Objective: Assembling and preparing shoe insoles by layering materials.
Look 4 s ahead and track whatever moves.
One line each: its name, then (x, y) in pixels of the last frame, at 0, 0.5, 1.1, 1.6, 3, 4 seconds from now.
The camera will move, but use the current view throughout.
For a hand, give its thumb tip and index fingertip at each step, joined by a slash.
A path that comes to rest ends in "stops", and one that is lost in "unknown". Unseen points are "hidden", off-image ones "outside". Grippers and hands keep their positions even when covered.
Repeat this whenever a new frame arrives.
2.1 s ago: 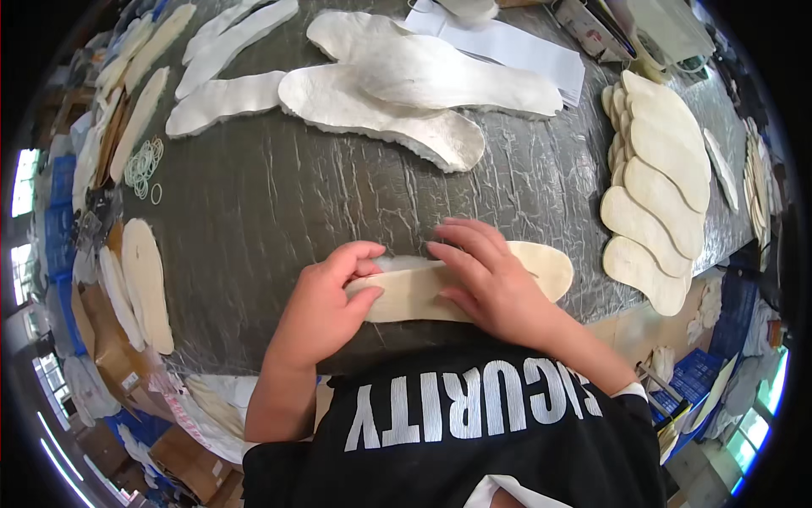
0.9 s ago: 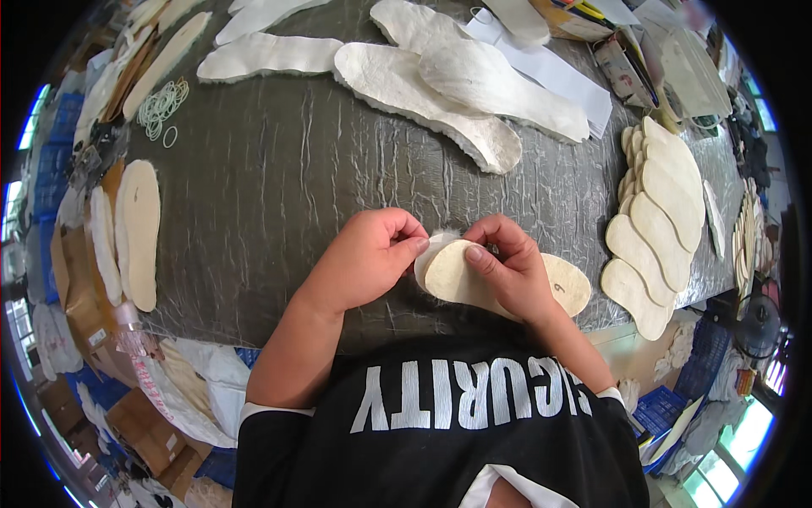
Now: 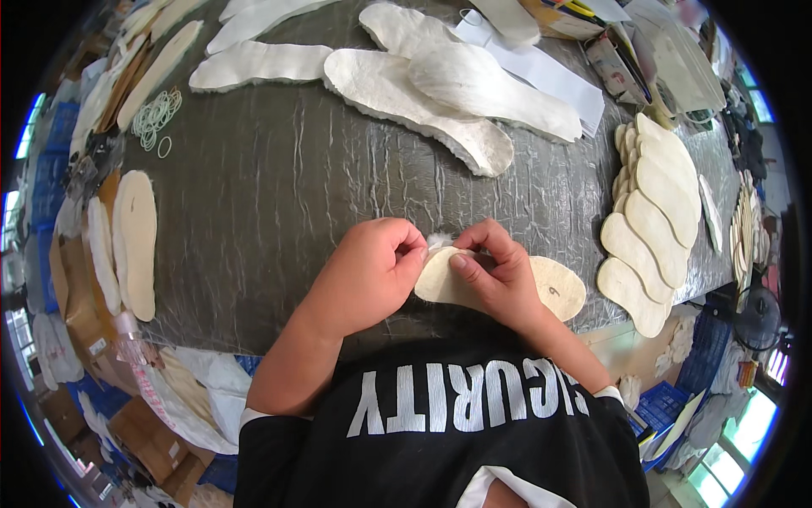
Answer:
cream insole with fleece layer: (482, 282) (483, 282) (481, 279) (455, 256) (456, 301) (417, 253)
left hand: (421, 253)/(418, 259) (416, 255)/(416, 256) (423, 252)/(409, 227) (397, 225)/(394, 225) (440, 304)/(432, 266) (417, 289)/(419, 212)
right hand: (451, 262)/(456, 253) (451, 260)/(459, 248) (458, 255)/(457, 247) (450, 307)/(451, 213) (509, 335)/(470, 297) (439, 320)/(449, 230)

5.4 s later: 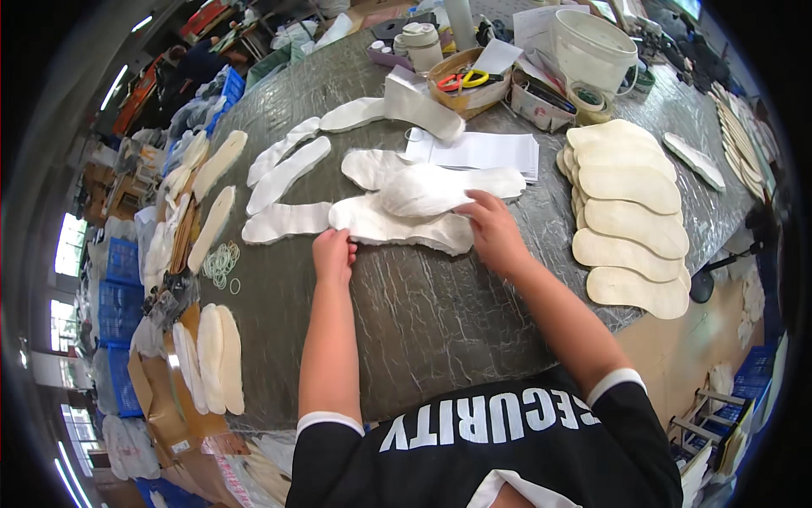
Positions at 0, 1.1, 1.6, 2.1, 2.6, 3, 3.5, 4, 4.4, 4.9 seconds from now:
white fleece insole layer: (400, 227) (377, 269) (430, 296) (436, 338) (481, 344) (481, 344) (481, 344) (481, 344) (492, 329) (496, 342)
cream insole marked 6: (618, 144) (618, 144) (618, 144) (618, 144) (618, 144) (625, 147) (639, 170) (481, 293) (447, 336) (464, 339)
white fleece insole layer: (447, 188) (492, 189) stops
white fleece insole piece: (287, 221) (275, 239) (294, 234) stops
left hand: (344, 231)/(345, 233) (297, 262)/(307, 252) (380, 268)/(371, 257) (405, 273)/(407, 261) (478, 255)/(476, 244) (567, 239)/(580, 224) (577, 141)/(616, 185) (409, 378)/(390, 328) (412, 407)/(402, 366) (419, 413)/(414, 372)
right hand: (471, 224)/(463, 207) (451, 280)/(451, 264) (491, 346)/(486, 327) (444, 392)/(427, 378) (635, 252)/(642, 245) (575, 178)/(574, 170) (653, 257)/(661, 235) (507, 301)/(492, 279) (498, 334)/(478, 326) (500, 333)/(480, 322)

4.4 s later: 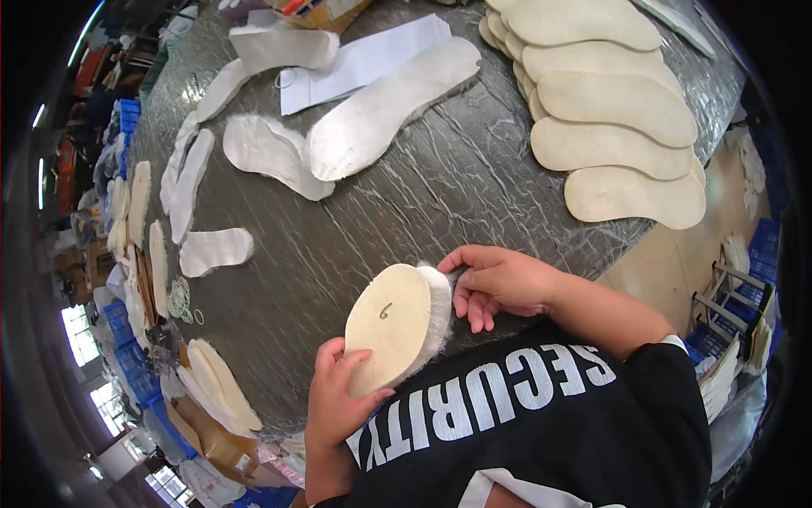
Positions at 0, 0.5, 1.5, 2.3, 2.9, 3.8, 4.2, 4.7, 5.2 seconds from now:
white fleece insole layer: (438, 311) (453, 317) (455, 322) (458, 327) (375, 309) (348, 316) (291, 337) (305, 349) (298, 338)
cream insole marked 6: (386, 330) (409, 327) (414, 324) (426, 310) (412, 325) (415, 329) (400, 311) (435, 299) (442, 294)
left hand: (392, 393)/(364, 355) (401, 398)/(380, 356) (404, 391)/(385, 349) (403, 373)/(391, 328) (401, 362)/(372, 329) (390, 324)/(378, 317) (350, 329)/(340, 319) (365, 304)/(373, 304) (366, 311)/(371, 304)
right hand: (464, 286)/(440, 278) (466, 286)/(440, 274) (475, 288)/(441, 274) (489, 260)/(470, 227) (477, 323)/(422, 267) (459, 346)/(394, 307) (386, 322)/(362, 288) (385, 298)/(380, 291) (392, 292)/(392, 285)

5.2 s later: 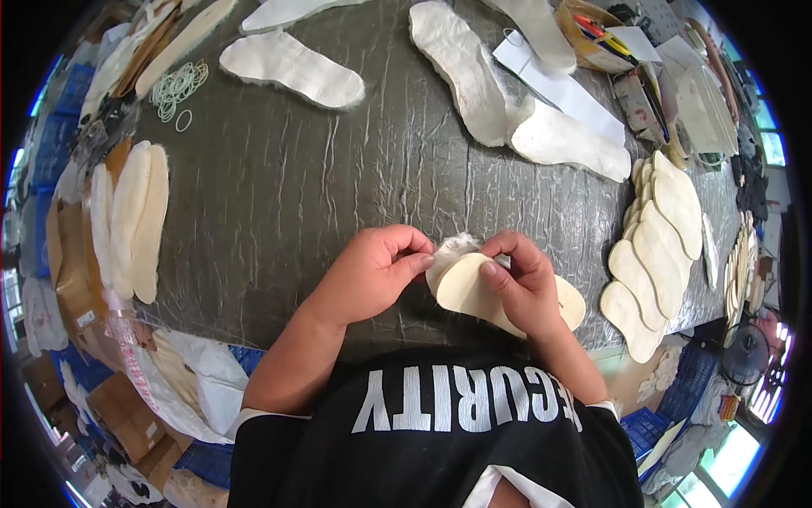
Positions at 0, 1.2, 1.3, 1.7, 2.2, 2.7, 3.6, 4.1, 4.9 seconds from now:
white fleece insole layer: (450, 250) (457, 250) (458, 248) (461, 244) (458, 284) (454, 286) (488, 344) (483, 350) (465, 321)
cream insole marked 6: (495, 295) (498, 292) (498, 291) (499, 290) (503, 285) (479, 266) (490, 327) (488, 336) (472, 310)
left hand: (424, 263)/(431, 259) (430, 265)/(440, 263) (435, 265)/(444, 263) (441, 262)/(450, 262) (449, 240)/(455, 239) (419, 185)/(411, 174) (449, 314)/(462, 309) (452, 325)/(465, 323) (439, 312)/(451, 302)
right hand: (480, 266)/(481, 259) (484, 265)/(486, 255) (486, 264)/(487, 256) (483, 259)/(483, 253) (479, 236)/(479, 230) (478, 215)/(464, 214) (423, 285)/(411, 295) (423, 280)/(403, 288) (460, 349)/(445, 297)

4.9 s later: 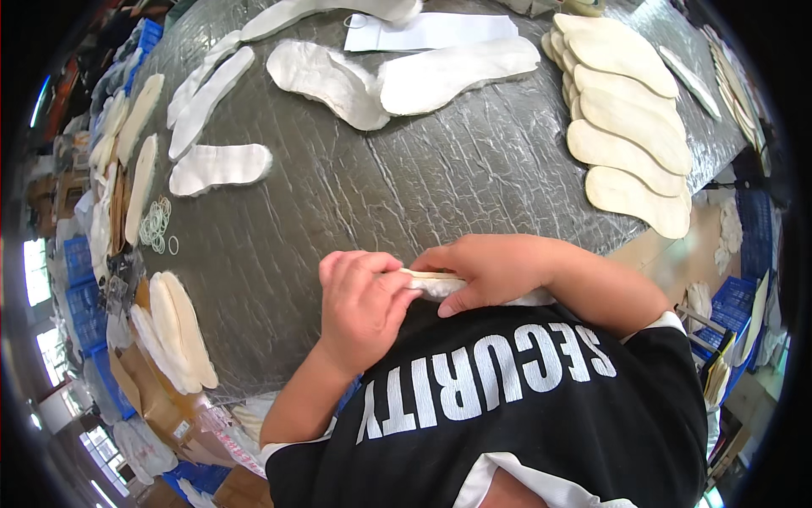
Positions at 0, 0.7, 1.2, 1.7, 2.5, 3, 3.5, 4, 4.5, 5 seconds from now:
white fleece insole layer: (435, 288) (415, 293) (418, 296) (423, 299) (411, 303) (414, 296) (416, 285) (415, 289) (405, 293) (412, 293)
cream insole marked 6: (438, 276) (413, 278) (416, 281) (418, 285) (410, 292) (411, 283) stops
left hand: (408, 291)/(403, 280) (381, 296)/(376, 284) (389, 302)/(388, 291) (393, 293)/(386, 293) (401, 315)/(382, 299) (388, 306)/(388, 301) (391, 298)/(395, 295) (393, 282)/(385, 284) (383, 299)/(368, 291) (386, 296)/(380, 292)
right hand: (443, 316)/(415, 275) (440, 309)/(417, 279) (441, 301)/(414, 280) (447, 306)/(416, 288) (456, 303)/(455, 293) (452, 298)/(454, 288) (444, 285)/(446, 272) (447, 289)/(442, 279) (439, 296)/(448, 286) (436, 296)/(453, 287)

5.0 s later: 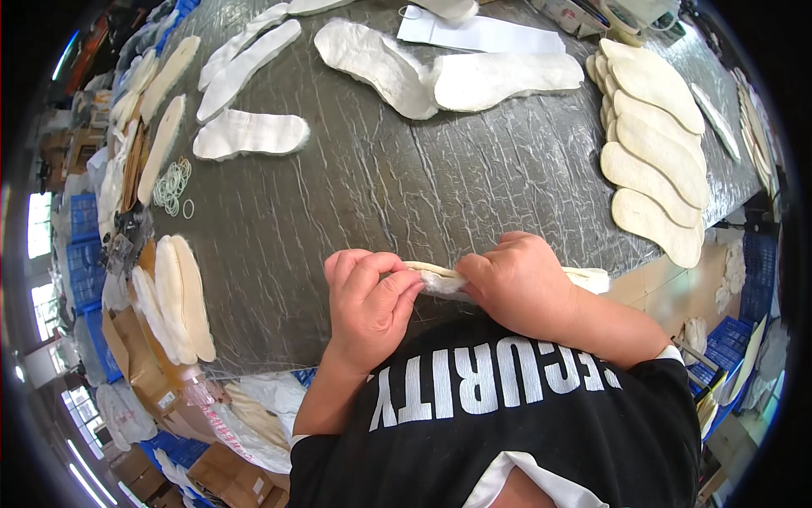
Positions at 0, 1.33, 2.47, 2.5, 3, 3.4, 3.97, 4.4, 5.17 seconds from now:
white fleece insole layer: (441, 286) (448, 294) (410, 217) (412, 212) (442, 232) (428, 220) (475, 271) (488, 260) (461, 283)
cream insole marked 6: (440, 271) (443, 275) (470, 237) (471, 234) (476, 276) (475, 269) (480, 291) (493, 284) (467, 292)
left hand: (414, 285)/(412, 279) (431, 296)/(422, 286) (432, 257)/(421, 258) (431, 254)/(416, 256) (441, 263)/(413, 251) (408, 240)/(404, 230) (422, 280)/(421, 252) (425, 277)/(420, 269) (457, 302)/(452, 282)
right hand: (464, 291)/(482, 284) (463, 289)/(478, 286) (466, 284)/(460, 261) (461, 286)/(457, 265) (451, 260)/(459, 234) (446, 266)/(451, 225) (419, 246)/(427, 254) (434, 232)/(433, 244) (480, 301)/(477, 283)

